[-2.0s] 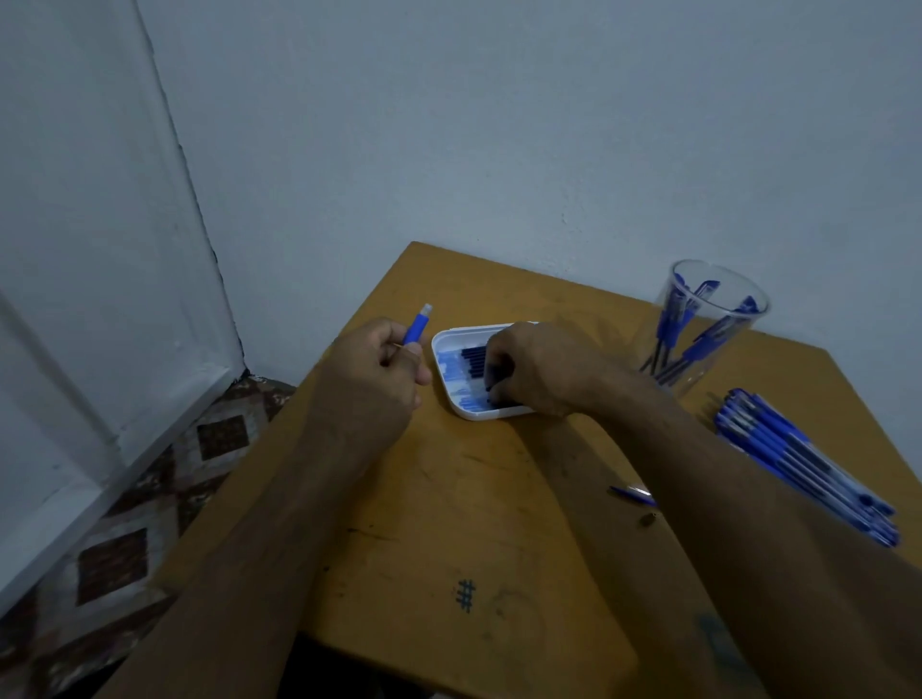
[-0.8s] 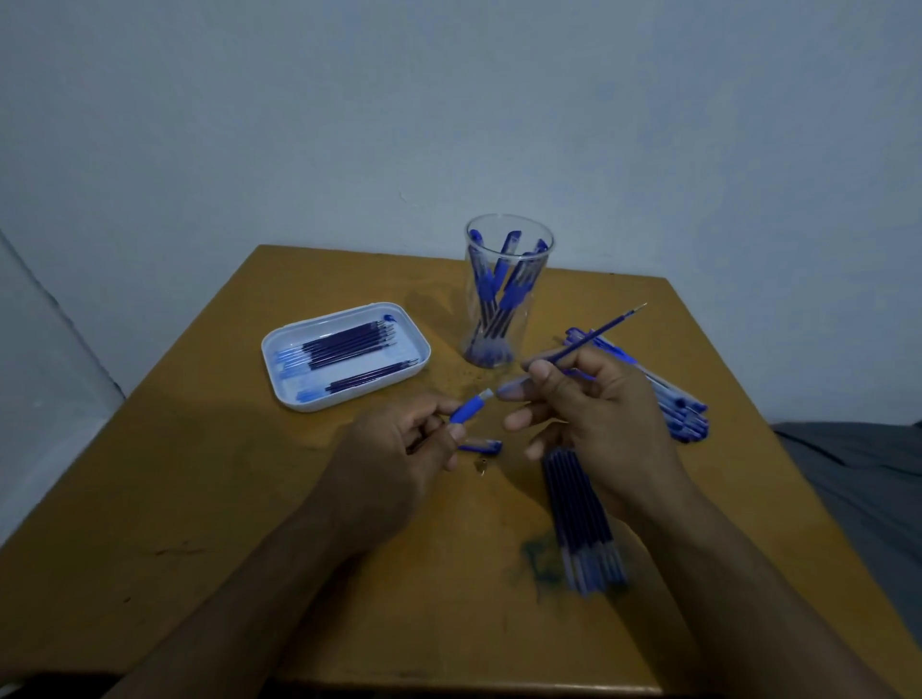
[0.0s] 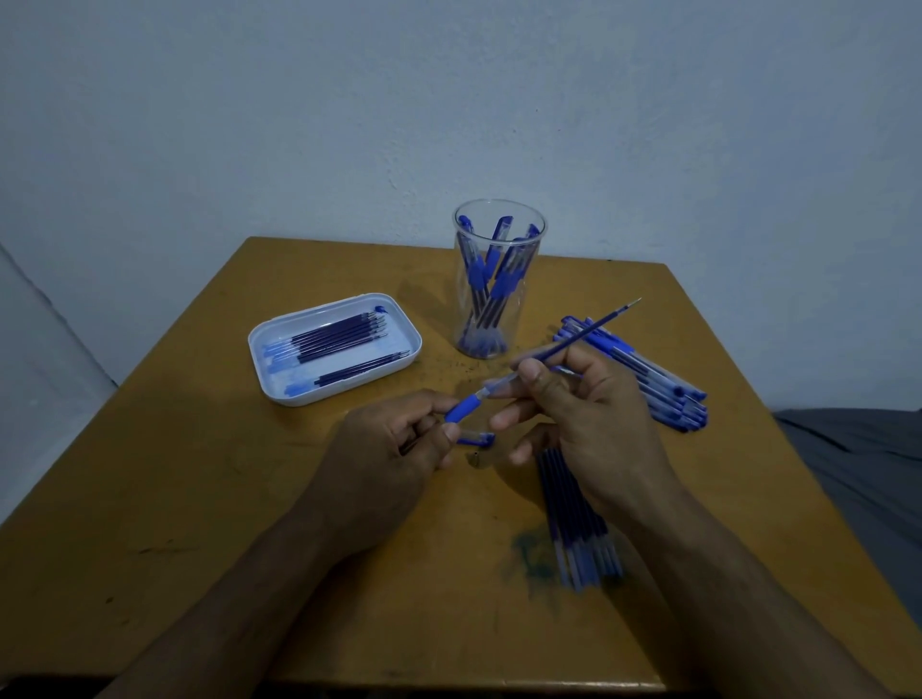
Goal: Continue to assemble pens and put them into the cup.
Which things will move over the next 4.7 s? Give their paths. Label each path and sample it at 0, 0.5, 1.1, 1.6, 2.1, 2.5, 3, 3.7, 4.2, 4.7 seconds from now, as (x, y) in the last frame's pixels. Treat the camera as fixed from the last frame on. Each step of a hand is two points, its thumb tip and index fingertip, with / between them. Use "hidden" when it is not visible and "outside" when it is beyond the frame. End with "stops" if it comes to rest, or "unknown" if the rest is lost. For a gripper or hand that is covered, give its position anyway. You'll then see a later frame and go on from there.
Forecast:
clear pen with blue grip: (455, 415) (463, 421) (446, 397) (462, 419) (465, 428) (465, 427) (463, 423) (441, 393) (433, 385) (458, 401)
blue ink refill: (563, 343) (537, 372) hidden hidden hidden hidden hidden hidden hidden hidden
small metal pen tip: (475, 460) (475, 460) (497, 421) (517, 386) (499, 412) (502, 408) (496, 403) (475, 363) (461, 351) (496, 378)
blue pen cap: (478, 438) (478, 438) (478, 438) (478, 438) (478, 438) (478, 438) (478, 438) (478, 438) (474, 415) (529, 361)
left hand: (452, 425)/(470, 402) (461, 432)/(479, 398) (441, 409)/(456, 388) (458, 432)/(476, 401) (463, 442)/(481, 407) (462, 440)/(483, 404) (462, 437)/(480, 403) (443, 412)/(447, 376) (424, 396)/(433, 367) (447, 417)/(456, 385)
right hand: (528, 367)/(517, 366) (517, 374)/(507, 385) (467, 455)/(455, 443) (532, 381)/(527, 377) (508, 402)/(503, 406) (501, 411)/(496, 399) (503, 390)/(510, 417) (489, 400)/(492, 363) (473, 413)/(474, 405) (538, 352)/(552, 341)

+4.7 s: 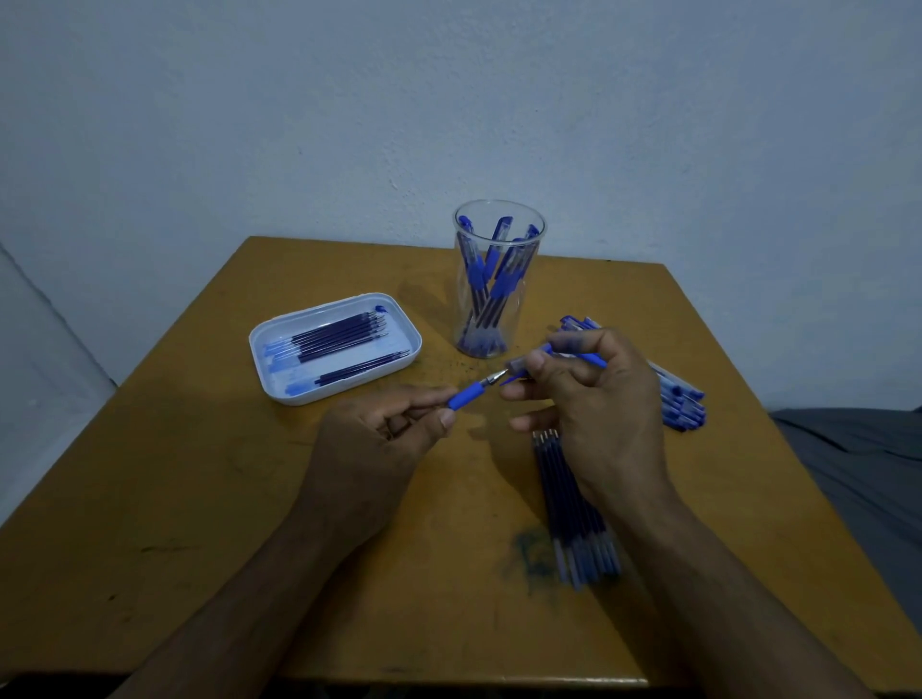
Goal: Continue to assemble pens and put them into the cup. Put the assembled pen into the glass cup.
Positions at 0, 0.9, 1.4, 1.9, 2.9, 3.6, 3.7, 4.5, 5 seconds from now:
clear pen with blue grip: (458, 401) (472, 404) (469, 401) (534, 340) (505, 228) hidden hidden hidden hidden
blue pen cap: (529, 360) (528, 369) (521, 374) (620, 268) (545, 106) hidden hidden hidden hidden
clear pen with blue grip: hidden hidden hidden hidden hidden hidden hidden (566, 405) (463, 425)
blue pen cap: hidden hidden hidden hidden hidden hidden hidden (534, 344) (499, 392)
left hand: (447, 417)/(456, 384) (458, 426)/(470, 382) (439, 422)/(462, 378) (467, 418)/(462, 363) (481, 415)/(477, 376) (482, 413)/(476, 371) (482, 412)/(476, 372) (476, 415)/(480, 379) (477, 427)/(475, 427)
right hand: (537, 352)/(551, 341) (524, 371)/(535, 366) (512, 375)/(525, 367) (569, 300)/(596, 275) (515, 178)/(516, 166) (585, 338)/(581, 337) (585, 359)/(586, 352) (532, 356)/(542, 339) (471, 397)/(488, 394)

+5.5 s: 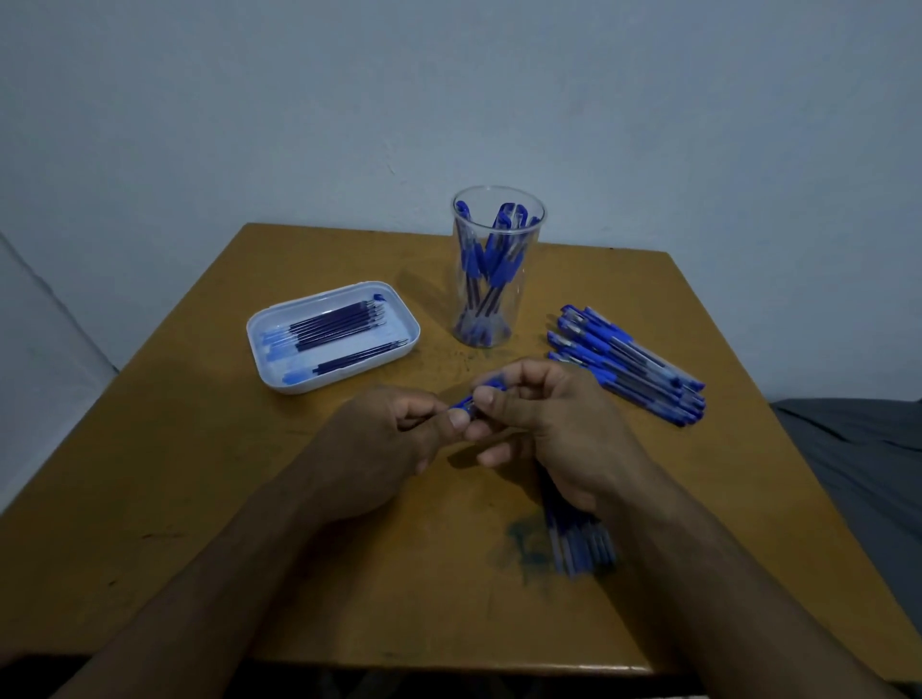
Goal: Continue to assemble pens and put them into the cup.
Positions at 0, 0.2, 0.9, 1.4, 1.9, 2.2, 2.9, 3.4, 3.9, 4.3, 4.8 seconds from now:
clear pen with blue grip: (454, 411) (454, 412) (456, 414) (428, 377) (437, 400) (443, 410) (457, 421) (458, 416) (459, 416) (459, 414) (436, 377)
blue pen cap: (490, 388) (492, 391) (494, 393) (498, 401) (463, 416) (473, 421) stops
small metal pen tip: hidden hidden hidden (444, 355) (467, 378) (479, 389) (483, 396) (486, 401) (494, 397) hidden hidden
left hand: (466, 412)/(469, 444) (465, 414)/(460, 449) (467, 414)/(470, 456) (429, 369)/(448, 418) (443, 410)/(447, 394) (455, 424)/(455, 408) (457, 428)/(465, 430) (453, 414)/(465, 428) (456, 418)/(469, 425) (454, 419)/(464, 427) (430, 379)/(442, 396)
right hand: (477, 395)/(474, 394) (478, 397)/(478, 398) (487, 394)/(488, 394) (483, 404)/(474, 389) (474, 417)/(462, 415) (495, 360)/(488, 402) (477, 389)/(485, 417) (469, 413)/(469, 387) (478, 400)/(477, 397) (480, 392)/(486, 407) (485, 411)/(484, 411)

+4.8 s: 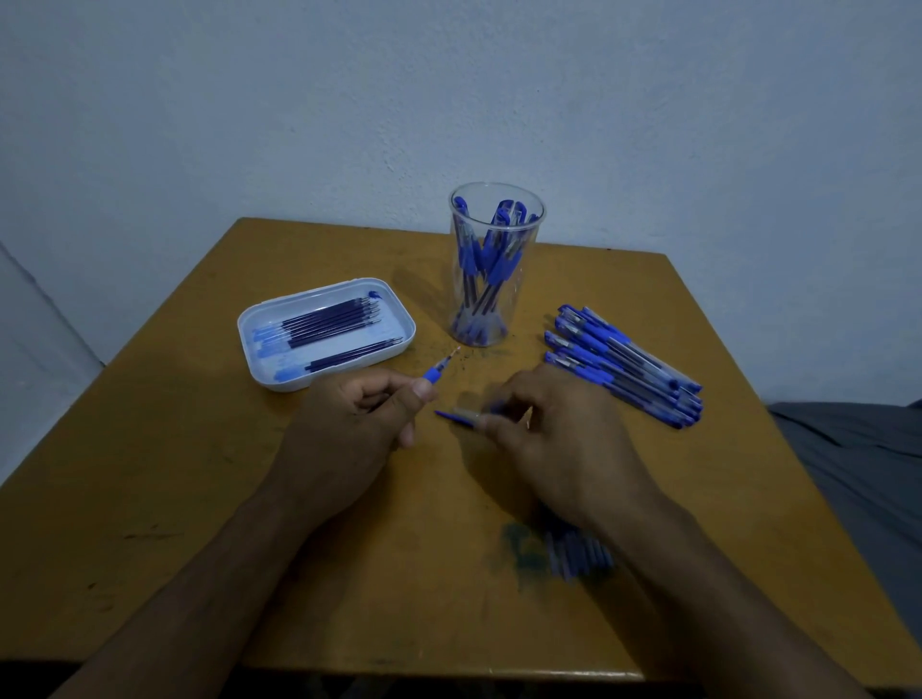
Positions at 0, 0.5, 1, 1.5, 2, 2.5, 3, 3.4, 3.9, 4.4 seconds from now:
clear pen with blue grip: (431, 376) (436, 385) (446, 406) (442, 401) (447, 402) (449, 408) (451, 409) (451, 409) (359, 343) (147, 303)
blue ink refill: hidden hidden (483, 376) (488, 363) (590, 368) (604, 481) (594, 494) (593, 494) hidden hidden
left hand: (425, 378)/(437, 395) (431, 388)/(440, 400) (435, 417)/(459, 402) (428, 413)/(452, 403) (431, 411)/(454, 404) (433, 415)/(455, 411) (435, 415)/(461, 408) (434, 415)/(460, 410) (343, 355)/(361, 346) (135, 318)/(160, 308)
right hand: (481, 411)/(480, 411) (463, 434)/(465, 428) (482, 383)/(465, 385) (484, 390)/(487, 375) (597, 342)/(593, 338) (590, 434)/(592, 444) (589, 442)/(590, 452) (583, 443)/(586, 450) (490, 410)/(502, 415) (311, 350)/(306, 335)

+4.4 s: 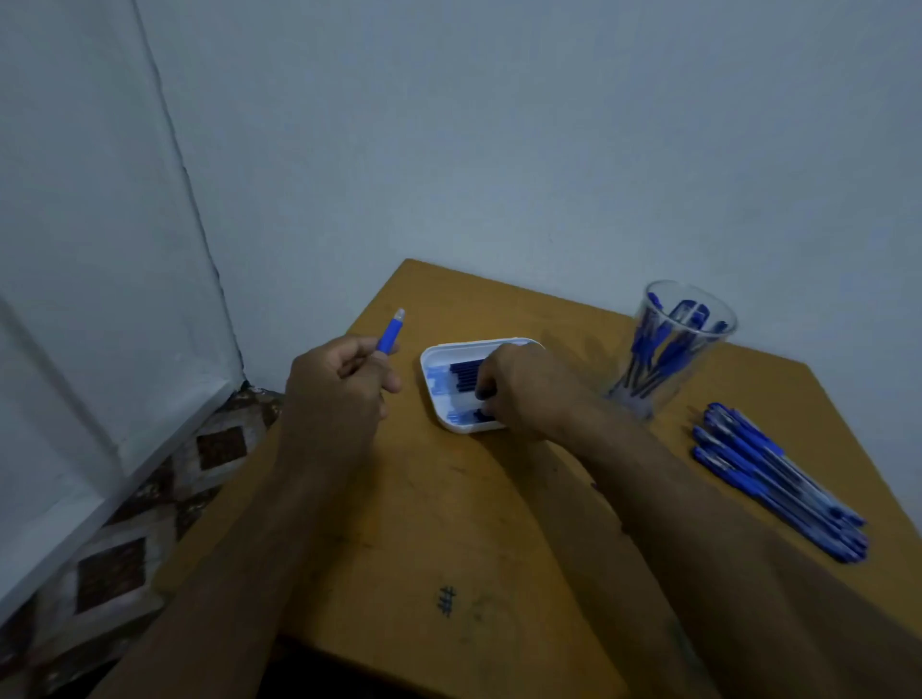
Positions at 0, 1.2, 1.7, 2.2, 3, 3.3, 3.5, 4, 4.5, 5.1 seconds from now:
clear pen with blue grip: (386, 340) (552, 412) (621, 476) (626, 479) (627, 485) (616, 468) (621, 471) (631, 486) stops
small metal pen tip: (628, 527) (628, 527) (628, 527) (628, 527) (628, 527) (645, 510) (657, 498) (689, 467) (680, 484) (678, 484)
blue ink refill: hidden (625, 433) (747, 444) (752, 443) (691, 465) hidden hidden hidden hidden hidden
left hand: (374, 350)/(395, 346) (536, 421)/(559, 421) (604, 479)/(634, 481) (613, 483)/(634, 485) (619, 492)/(635, 490) (604, 474)/(627, 474) (607, 477)/(629, 475) (619, 492)/(641, 491) (619, 498)/(640, 493) (618, 499)/(640, 491)
right hand: (486, 400)/(477, 384) (614, 434)/(611, 434) (712, 449)/(691, 448) (714, 448)/(698, 454) (676, 467)/(661, 477) (637, 517)/(626, 500) (633, 522)/(613, 502) (698, 471)/(689, 463) (701, 457)/(693, 520) (677, 488)/(670, 477)

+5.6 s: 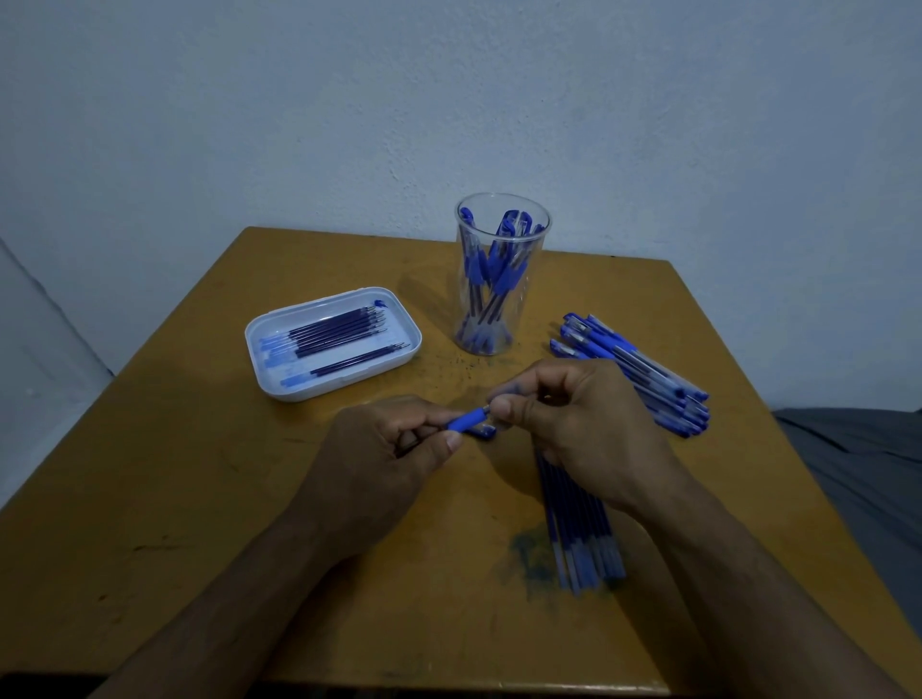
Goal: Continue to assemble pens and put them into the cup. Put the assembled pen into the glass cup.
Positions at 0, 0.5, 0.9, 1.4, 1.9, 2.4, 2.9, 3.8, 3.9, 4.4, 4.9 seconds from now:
clear pen with blue grip: (461, 424) (452, 410) (422, 377) (448, 396) (464, 401) (471, 401) (465, 401) (581, 148) (582, 105) (487, 224) hidden
blue pen cap: (483, 429) (483, 429) (465, 426) (514, 374) (521, 363) (516, 370) (512, 374) outside outside hidden hidden
small metal pen tip: (494, 406) (492, 385) (449, 343) (483, 368) (499, 378) hidden hidden hidden hidden hidden hidden
left hand: (457, 436)/(473, 409) (452, 420)/(464, 392) (415, 392)/(423, 367) (438, 411)/(457, 380) (453, 418)/(461, 374) (444, 423)/(467, 374) (434, 421)/(463, 380) (480, 413)/(474, 370) (482, 413)/(476, 369) (479, 413)/(473, 366) (479, 410)/(473, 358)
right hand: (499, 395)/(495, 403) (482, 389)/(483, 372) (469, 424)/(480, 414) (517, 366)/(528, 343) (528, 362)/(532, 347) (522, 369)/(522, 353) (514, 375)/(515, 358) (647, 89)/(666, 27) (647, 38)/outside (496, 160)/(491, 157) (534, 177)/(523, 176)

